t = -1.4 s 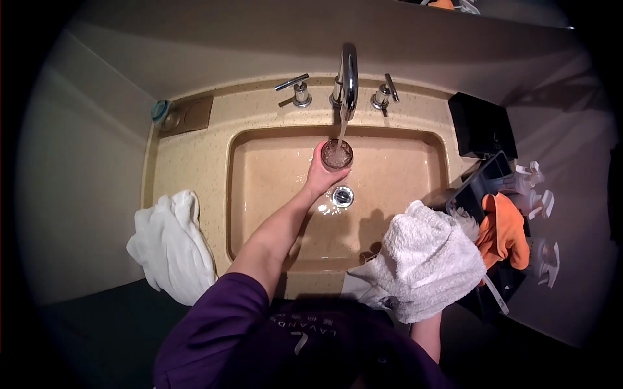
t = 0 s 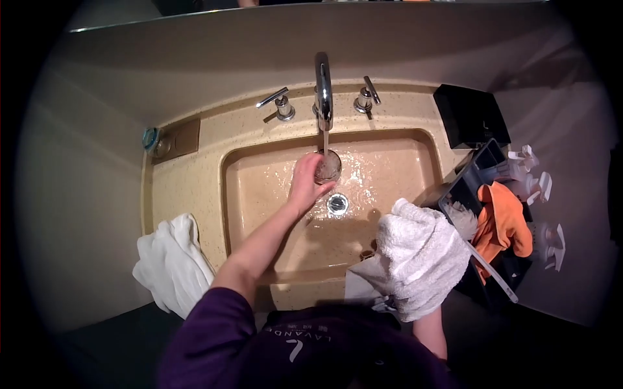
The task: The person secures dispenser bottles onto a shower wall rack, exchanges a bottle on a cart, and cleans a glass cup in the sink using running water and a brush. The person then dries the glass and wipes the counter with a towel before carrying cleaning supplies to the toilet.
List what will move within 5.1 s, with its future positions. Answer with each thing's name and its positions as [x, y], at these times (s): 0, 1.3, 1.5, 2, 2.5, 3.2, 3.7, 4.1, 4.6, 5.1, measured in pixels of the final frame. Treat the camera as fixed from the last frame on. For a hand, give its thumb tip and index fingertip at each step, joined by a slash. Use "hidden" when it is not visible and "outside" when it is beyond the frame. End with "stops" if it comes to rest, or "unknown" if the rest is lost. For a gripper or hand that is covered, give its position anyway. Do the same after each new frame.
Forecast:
brown-tinted glass cup: [327, 166] [332, 164] [333, 163] [330, 168] [326, 166] [331, 164] [331, 163] [316, 183] [374, 279] [545, 222]
small white terry towel: [419, 259] [417, 258] [420, 259] [419, 261] [419, 262] [416, 259] [420, 265] [413, 270] [394, 298] [454, 299]
left hand: [333, 182]/[322, 158] [309, 154]/[340, 163] [313, 153]/[334, 162] [307, 158]/[328, 162] [307, 154]/[324, 160] [313, 149]/[326, 156] [315, 147]/[324, 155] [326, 196]/[323, 167] [375, 306]/[390, 288] [374, 315]/[377, 293]
right hand: [397, 249]/[410, 246] [395, 237]/[409, 235] [397, 237]/[411, 233] [392, 240]/[402, 225] [392, 244]/[401, 226] [394, 242]/[403, 229] [391, 252]/[405, 235] [407, 248]/[407, 220] [396, 258]/[370, 246] [512, 273]/[503, 248]

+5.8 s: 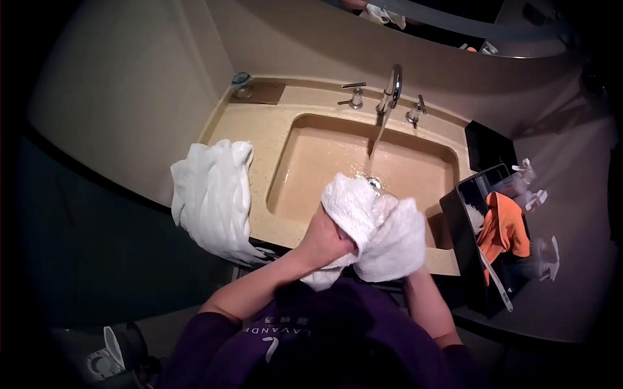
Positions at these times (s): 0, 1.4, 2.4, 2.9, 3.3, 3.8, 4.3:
brown-tinted glass cup: [380, 209] [278, 210] [240, 176] [259, 114] [269, 87] stops
small white terry towel: [370, 231] [275, 241] [255, 193] [295, 158] [289, 197] [287, 157] [206, 144]
left hand: [359, 220]/[354, 190] [255, 194]/[267, 188] [214, 150]/[229, 153] [237, 126]/[245, 92] [270, 88]/[267, 70] [250, 177]/[268, 144] [171, 108]/[180, 95]
right hand: [359, 235]/[359, 218] [284, 210]/[259, 219] [223, 182]/[224, 173] [265, 129]/[266, 128] [285, 189]/[285, 181] [254, 136]/[270, 122] [271, 159]/[275, 131]

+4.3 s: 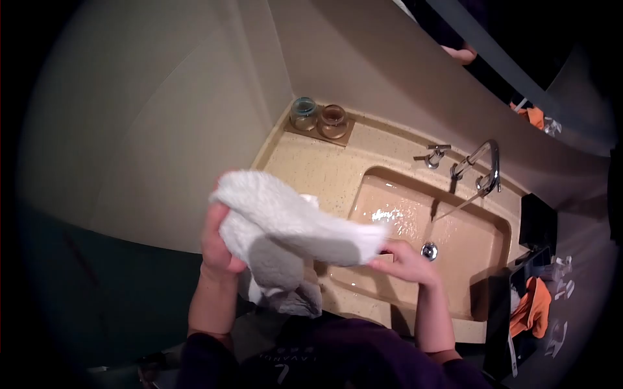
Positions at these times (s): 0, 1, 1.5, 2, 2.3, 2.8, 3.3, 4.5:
small white terry towel: [277, 229] [356, 131] [332, 177] [332, 163] [310, 168] [282, 160] [282, 160] hidden
large white towel: [249, 284] [249, 284] [249, 284] [249, 284] [249, 284] [235, 250] [247, 247] [312, 194]
left hand: [236, 205]/[245, 169] [338, 137]/[339, 134] [316, 192]/[314, 174] [335, 179]/[330, 149] [304, 174]/[304, 149] [264, 220]/[255, 194] [264, 218]/[249, 201] [331, 149]/[335, 122]
right hand: [364, 263]/[369, 220] [353, 145]/[364, 130] [333, 190]/[336, 180] [340, 172]/[343, 158] [354, 196]/[358, 179] [454, 232]/[460, 225] [450, 270]/[457, 265] [400, 284]/[410, 268]

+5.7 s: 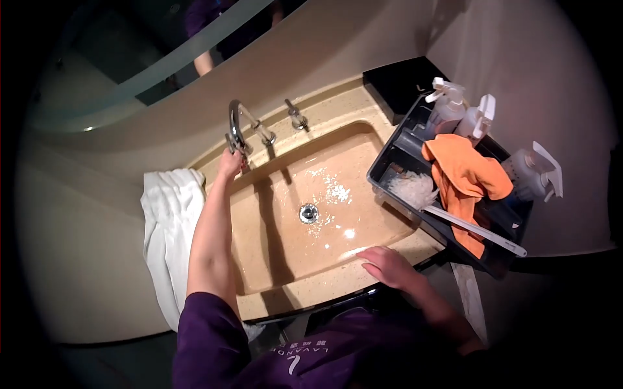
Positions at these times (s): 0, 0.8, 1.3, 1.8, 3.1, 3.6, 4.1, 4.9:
black caddy with cleaning supplies: [453, 190] [460, 187] [416, 234] [350, 370] outside outside outside outside
spray bottle with teal label: [524, 170] [524, 170] [496, 194] [329, 388] outside outside outside outside
chrome faucet lever handle: [234, 148] [258, 152] [258, 152] hidden hidden hidden hidden hidden
left hand: [238, 149]/[237, 152] [491, 189]/[498, 163] [452, 231]/[447, 214] outside outside outside outside outside
right hand: [366, 267]/[361, 256] [488, 254]/[485, 245] [513, 262]/[511, 255] outside outside outside outside outside

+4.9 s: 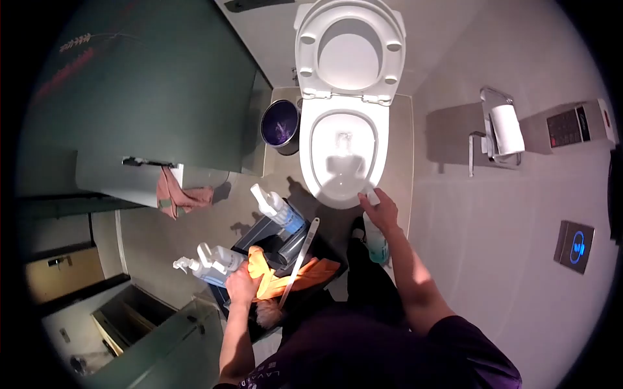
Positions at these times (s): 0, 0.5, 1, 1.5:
spray bottle with teal label: [376, 235] [375, 227] [367, 226] [353, 239]
right hand: [361, 196]/[370, 192] [352, 192]/[366, 186] [350, 198]/[359, 194] [332, 218]/[341, 214]

